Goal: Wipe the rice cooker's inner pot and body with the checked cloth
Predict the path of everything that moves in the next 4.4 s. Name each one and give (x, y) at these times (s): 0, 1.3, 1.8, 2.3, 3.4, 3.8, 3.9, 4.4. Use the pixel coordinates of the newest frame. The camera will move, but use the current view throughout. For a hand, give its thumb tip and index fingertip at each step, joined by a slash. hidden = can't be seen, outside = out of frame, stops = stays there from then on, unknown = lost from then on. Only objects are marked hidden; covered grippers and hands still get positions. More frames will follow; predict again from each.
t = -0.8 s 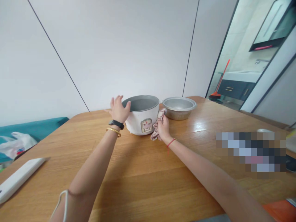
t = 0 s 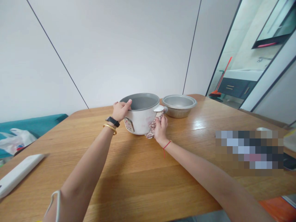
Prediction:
metal inner pot: (179, 105) (179, 105) (179, 105) (179, 105) (179, 105) (179, 105) (178, 105) (183, 83)
checked cloth: (154, 125) hidden (151, 127) hidden (168, 142) (184, 143) stops
left hand: (132, 101)/(131, 113) (125, 99)/(125, 110) (148, 103)/(150, 110) (171, 99)/(165, 95) (129, 110)/(130, 107) (132, 113)/(130, 108) stops

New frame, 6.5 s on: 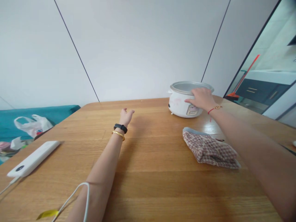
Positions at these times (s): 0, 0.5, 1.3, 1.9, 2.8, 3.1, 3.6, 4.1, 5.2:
white rice cooker body: (189, 101) (199, 98) stops
metal inner pot: (191, 87) (202, 85) stops
checked cloth: (210, 149) (210, 149) (199, 146) (198, 138) (213, 124) stops
left hand: (134, 110)/(127, 107) (145, 114)/(143, 112) (165, 201)/(170, 191) (160, 189)/(164, 184) (146, 157)/(149, 155) (135, 143)/(137, 143) (130, 140)/(129, 138) (132, 143)/(131, 140) (132, 144)/(132, 139)
right hand: (186, 100)/(192, 95) (199, 95)/(203, 90) (213, 155)/(201, 144) (206, 150)/(193, 145) (204, 129)/(205, 132) (189, 127)/(195, 133) (184, 134)/(191, 141) (183, 136)/(187, 143) (182, 137)/(185, 143)

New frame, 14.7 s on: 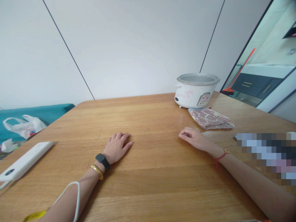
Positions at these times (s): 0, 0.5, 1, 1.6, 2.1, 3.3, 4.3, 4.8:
white rice cooker body: (195, 91) (195, 91) (195, 91) (195, 91) (195, 91) (195, 91) (195, 91) (189, 94)
metal inner pot: (198, 79) (198, 79) (198, 79) (198, 79) (198, 79) (198, 79) (198, 79) (191, 81)
right hand: (179, 135)/(180, 138) (179, 135)/(181, 138) (179, 135)/(181, 138) (179, 135)/(181, 138) (179, 135)/(180, 138) (179, 135)/(180, 138) (181, 117)/(181, 112) unknown

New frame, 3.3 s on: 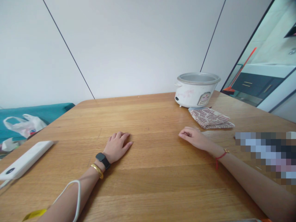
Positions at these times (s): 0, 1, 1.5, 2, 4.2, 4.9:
white rice cooker body: (196, 91) (196, 91) (189, 93) (184, 95) (98, 100) (96, 101)
metal inner pot: (199, 78) (199, 78) (192, 80) (186, 82) (94, 88) (92, 88)
checked cloth: (210, 118) (210, 118) (210, 118) (210, 118) (198, 119) (138, 132)
left hand: (131, 142)/(130, 135) (132, 141)/(130, 135) (132, 141)/(130, 135) (133, 140)/(131, 134) (104, 102)/(99, 91) (137, 141)/(132, 137)
right hand: (179, 134)/(181, 138) (181, 116)/(181, 111) unknown

